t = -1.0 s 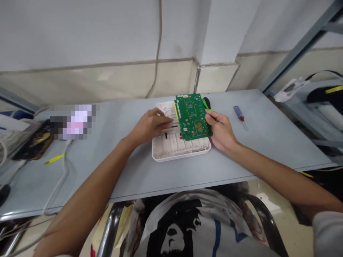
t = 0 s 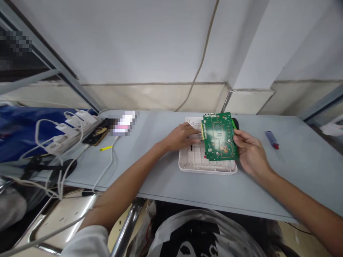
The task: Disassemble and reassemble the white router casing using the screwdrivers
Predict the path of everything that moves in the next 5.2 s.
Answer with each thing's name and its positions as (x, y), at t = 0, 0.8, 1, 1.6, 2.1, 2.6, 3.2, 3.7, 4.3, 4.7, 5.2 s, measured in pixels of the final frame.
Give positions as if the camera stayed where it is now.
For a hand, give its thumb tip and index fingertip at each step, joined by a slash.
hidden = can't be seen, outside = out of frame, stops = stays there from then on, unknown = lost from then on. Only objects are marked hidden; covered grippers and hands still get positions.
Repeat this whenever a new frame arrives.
green circuit board: (220, 136) (219, 133) (222, 130) (220, 131) (217, 132) (214, 132) (213, 136) (199, 150) (203, 152) (200, 149) (199, 150)
left hand: (197, 141)/(202, 136) (195, 136)/(197, 133) (198, 136)/(199, 133) (199, 136)/(199, 132) (202, 130)/(198, 116) (204, 132)/(197, 127) (206, 135)/(200, 131) (193, 145)/(199, 143) (188, 143)/(195, 145) (190, 141)/(192, 140) (189, 141)/(192, 140)
right hand: (229, 137)/(229, 130) (231, 133)/(231, 127) (232, 133)/(231, 126) (234, 132)/(232, 126) (230, 133)/(229, 128) (229, 136)/(228, 131) (229, 145)/(228, 137) (211, 166)/(208, 155) (234, 144)/(223, 146) (225, 156)/(221, 155) (224, 157)/(221, 158)

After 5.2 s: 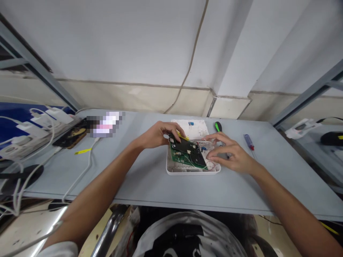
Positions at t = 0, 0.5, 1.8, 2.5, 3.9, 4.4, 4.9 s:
blue connector on thin white cable: (204, 149) (218, 181) (199, 180) stops
left hand: (177, 144)/(180, 143) (173, 146)/(181, 146) (178, 147)/(181, 146) (178, 144)/(177, 142) (178, 148)/(180, 146) (174, 143)/(186, 140) (170, 170)/(192, 144)
right hand: (210, 160)/(207, 161) (217, 163)/(208, 169) (205, 149)/(203, 147) (211, 141)/(212, 143) (204, 149)/(206, 149) (206, 143)/(208, 145) (204, 147)/(206, 150)

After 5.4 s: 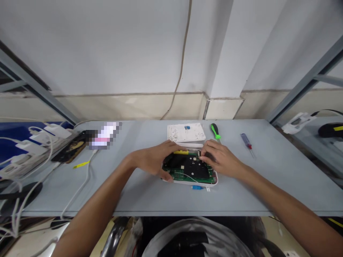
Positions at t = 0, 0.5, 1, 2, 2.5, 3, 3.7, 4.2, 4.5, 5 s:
green circuit board: (189, 167) (188, 167) (190, 167) (192, 165) (195, 163) (197, 161) (195, 163) stops
white router base casing: (190, 168) (189, 167) (190, 167) (193, 165) (195, 164) stops
left hand: (174, 183)/(190, 151) (174, 179)/(188, 152) (176, 179)/(187, 154) (173, 180)/(176, 160) (173, 165)/(172, 169) (174, 165)/(176, 162) (184, 175)/(188, 149) (182, 178)/(189, 148) (184, 176)/(188, 151) (184, 174)/(188, 151)
right hand: (200, 157)/(203, 159) (201, 156)/(203, 159) (201, 154)/(202, 156) (203, 153)/(203, 155) (202, 151)/(202, 153) (203, 150)/(205, 153) (205, 168)/(198, 147) (208, 175)/(193, 146) (206, 174)/(192, 147) (206, 173)/(196, 149)

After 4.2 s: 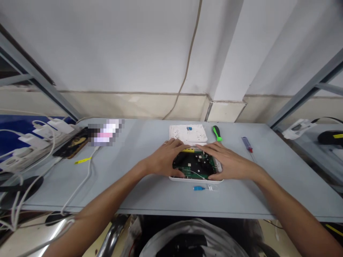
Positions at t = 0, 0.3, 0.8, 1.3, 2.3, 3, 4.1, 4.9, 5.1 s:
green circuit board: (195, 165) (197, 164) (196, 163) (195, 163) (182, 179) stops
white perforated router cover: (188, 133) (188, 133) (188, 133) (188, 133) (174, 137) (173, 136) (167, 143) (186, 160) (187, 160)
blue connector on thin white cable: (199, 188) (199, 188) (199, 188) (199, 188) (235, 166) (233, 156) (220, 142) (199, 151) (200, 153)
left hand: (184, 178)/(192, 149) (185, 176)/(190, 152) (185, 175)/(190, 151) (188, 175)/(192, 152) (165, 131)/(165, 132) (164, 134)/(164, 128) (161, 126)/(156, 124) (180, 142)/(176, 139) (181, 144)/(177, 140)
right hand: (209, 176)/(196, 147) (208, 175)/(195, 148) (208, 174)/(198, 150) (207, 179)/(209, 170) (213, 148)/(214, 147) (219, 144)/(220, 142) (221, 141)/(215, 140) (207, 153)/(201, 150) (203, 155)/(199, 153)

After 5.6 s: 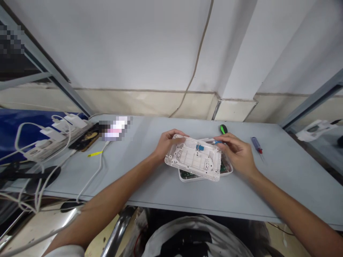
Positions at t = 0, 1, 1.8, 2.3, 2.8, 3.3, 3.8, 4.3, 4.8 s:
blue connector on thin white cable: (215, 142) (204, 148) (203, 149) (204, 148) (203, 147) (204, 148) stops
right hand: (218, 144)/(215, 140) (210, 150)/(205, 148) (210, 151)/(207, 154) (211, 149)/(210, 156) (211, 149)/(208, 153) (213, 148)/(208, 151) (213, 148)/(209, 151) (215, 147)/(211, 154) (213, 147)/(212, 150)

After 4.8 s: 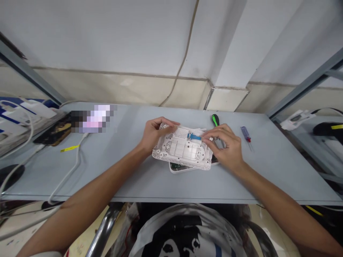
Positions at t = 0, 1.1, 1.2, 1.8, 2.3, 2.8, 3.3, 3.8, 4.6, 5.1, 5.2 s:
white perforated router cover: (183, 146) (183, 148) (184, 149) (185, 149) (180, 147) (180, 146) (179, 141) (178, 140) (178, 136) (182, 136) (179, 134)
blue connector on thin white cable: (196, 137) (195, 139) (195, 140) (196, 139) (192, 138) (193, 137) (190, 130) (189, 131) (189, 126) (191, 124) (188, 122)
left hand: (178, 129)/(173, 129) (178, 131)/(173, 130) (179, 131)/(173, 130) (180, 131)/(175, 130) (175, 128)/(171, 128) (175, 128)/(170, 128) (171, 124)/(166, 123) (170, 123)/(166, 123) (170, 120)/(164, 118) (167, 116)/(163, 116) (166, 115)/(161, 115)
right hand: (204, 138)/(202, 141) (202, 140)/(199, 142) (203, 140)/(199, 142) (202, 142)/(200, 142) (202, 141)/(200, 138) (202, 142)/(200, 143) (209, 136)/(209, 126) (206, 136)/(204, 131) (210, 132)/(209, 130) (214, 134)/(197, 137) (212, 134)/(198, 137)

